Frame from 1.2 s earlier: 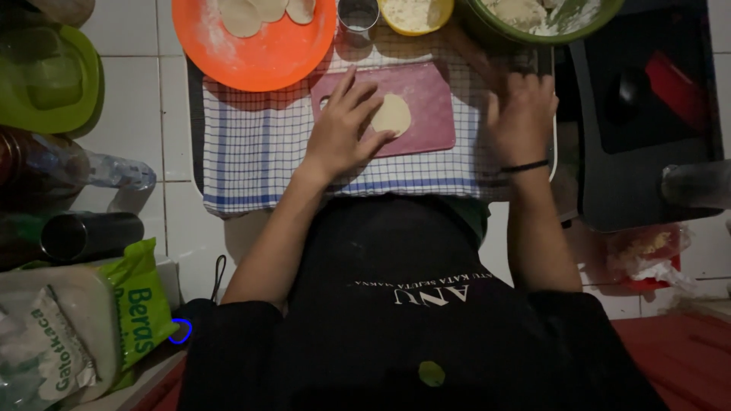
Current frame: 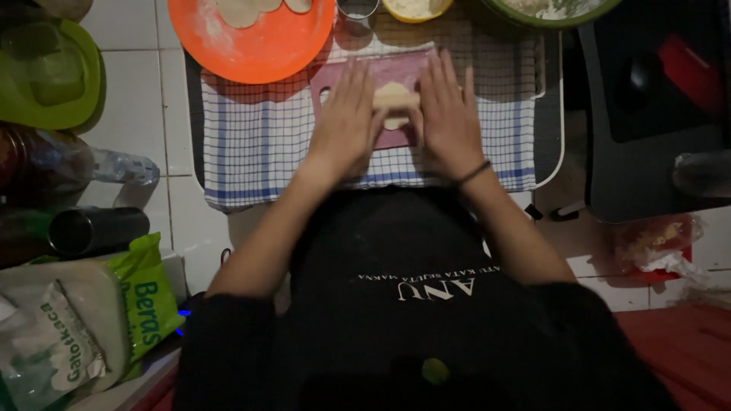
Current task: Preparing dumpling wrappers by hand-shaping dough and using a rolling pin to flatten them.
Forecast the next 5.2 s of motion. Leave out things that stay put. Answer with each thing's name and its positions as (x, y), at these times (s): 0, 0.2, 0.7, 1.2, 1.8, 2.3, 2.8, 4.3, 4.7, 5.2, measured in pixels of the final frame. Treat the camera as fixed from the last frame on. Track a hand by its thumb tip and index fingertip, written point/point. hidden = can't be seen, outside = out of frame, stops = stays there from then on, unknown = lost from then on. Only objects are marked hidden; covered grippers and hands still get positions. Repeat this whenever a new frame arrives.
wooden rolling pin: (397, 102) (394, 92) (397, 95) (402, 120) (402, 110) (400, 109) (400, 79) (399, 80) (405, 114) (405, 91)
left hand: (386, 110)/(369, 68) (391, 98)/(367, 52) (390, 101)/(373, 57) (394, 152)/(377, 105) (394, 127)/(375, 81) (387, 122)/(372, 78) (391, 95)/(371, 51) (396, 101)/(371, 53) (395, 171)/(372, 120) (381, 86)/(370, 39)
right hand: (406, 106)/(425, 62) (402, 96)/(422, 49) (404, 100)/(428, 55) (402, 151)/(430, 100) (404, 128)/(430, 78) (407, 130)/(426, 88) (407, 100)/(426, 51) (401, 106)/(428, 52) (406, 169)/(430, 115) (426, 103)/(423, 85)

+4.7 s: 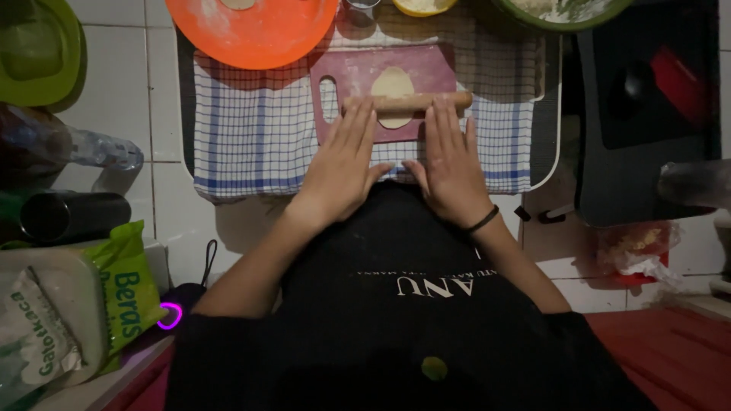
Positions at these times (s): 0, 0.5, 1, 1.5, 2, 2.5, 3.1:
wooden rolling pin: (407, 103) (408, 79) (489, 58) (485, 55) (483, 52) (479, 51) (489, 60)
round metal dough cutter: outside outside outside (378, 3) (401, 82) stops
left hand: (394, 161)/(373, 108) (384, 73)/(375, 24) (373, 19)/outside (373, 44)/(364, 31) (395, 112)/(392, 66) (400, 113)/(397, 56) (386, 74)/(392, 64)
right hand: (404, 159)/(431, 105) (428, 93)/(427, 74) (504, 88)/(509, 73) (493, 86)/(505, 64) (489, 84)/(504, 62) (489, 81)/(504, 60) (405, 99)/(418, 63)

